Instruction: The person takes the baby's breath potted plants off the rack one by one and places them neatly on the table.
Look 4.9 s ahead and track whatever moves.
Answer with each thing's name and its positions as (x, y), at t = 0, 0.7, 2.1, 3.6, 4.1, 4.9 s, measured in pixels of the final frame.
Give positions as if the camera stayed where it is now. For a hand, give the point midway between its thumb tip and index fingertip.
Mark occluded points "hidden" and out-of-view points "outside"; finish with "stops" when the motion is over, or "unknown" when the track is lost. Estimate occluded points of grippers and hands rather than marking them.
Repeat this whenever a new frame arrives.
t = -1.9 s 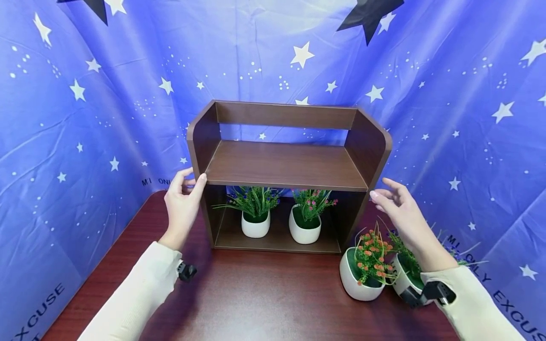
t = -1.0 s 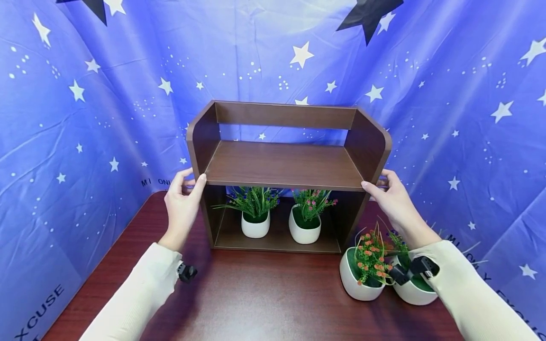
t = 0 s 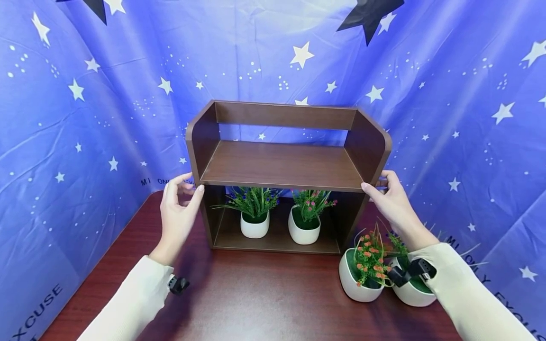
pink-flowered plant in white pot: (305, 219) (305, 219) (305, 219) (307, 220) (306, 222) (304, 232)
left hand: (199, 182) (230, 207) (300, 222) (309, 218) (308, 220) (306, 233)

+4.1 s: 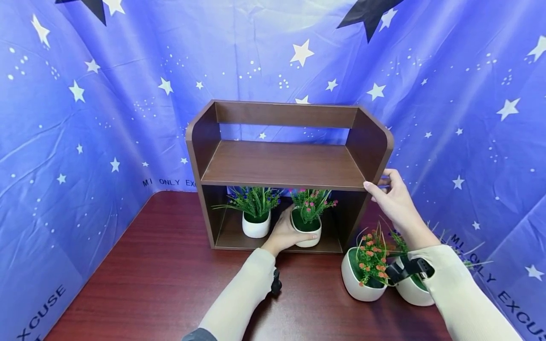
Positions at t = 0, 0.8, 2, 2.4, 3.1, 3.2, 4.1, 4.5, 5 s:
pink-flowered plant in white pot: (307, 222) (305, 232) (310, 267) stops
left hand: (310, 220) (307, 232) (312, 269) (314, 272) (302, 259) (298, 256) (261, 230) (252, 223) (256, 213)

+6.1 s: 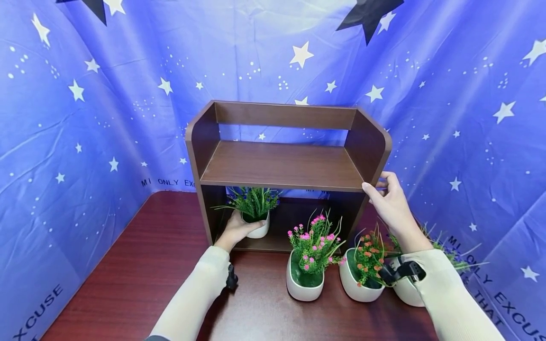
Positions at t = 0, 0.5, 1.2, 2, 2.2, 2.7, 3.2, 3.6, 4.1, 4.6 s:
blue-flowered plant in white pot: (254, 214) (254, 215) (254, 218) (252, 234) (252, 238) (246, 249) (244, 256) stops
left hand: (259, 212) (260, 217) (264, 222) (262, 238) (261, 242) (256, 252) (254, 260) (252, 261) (250, 260) (234, 243)

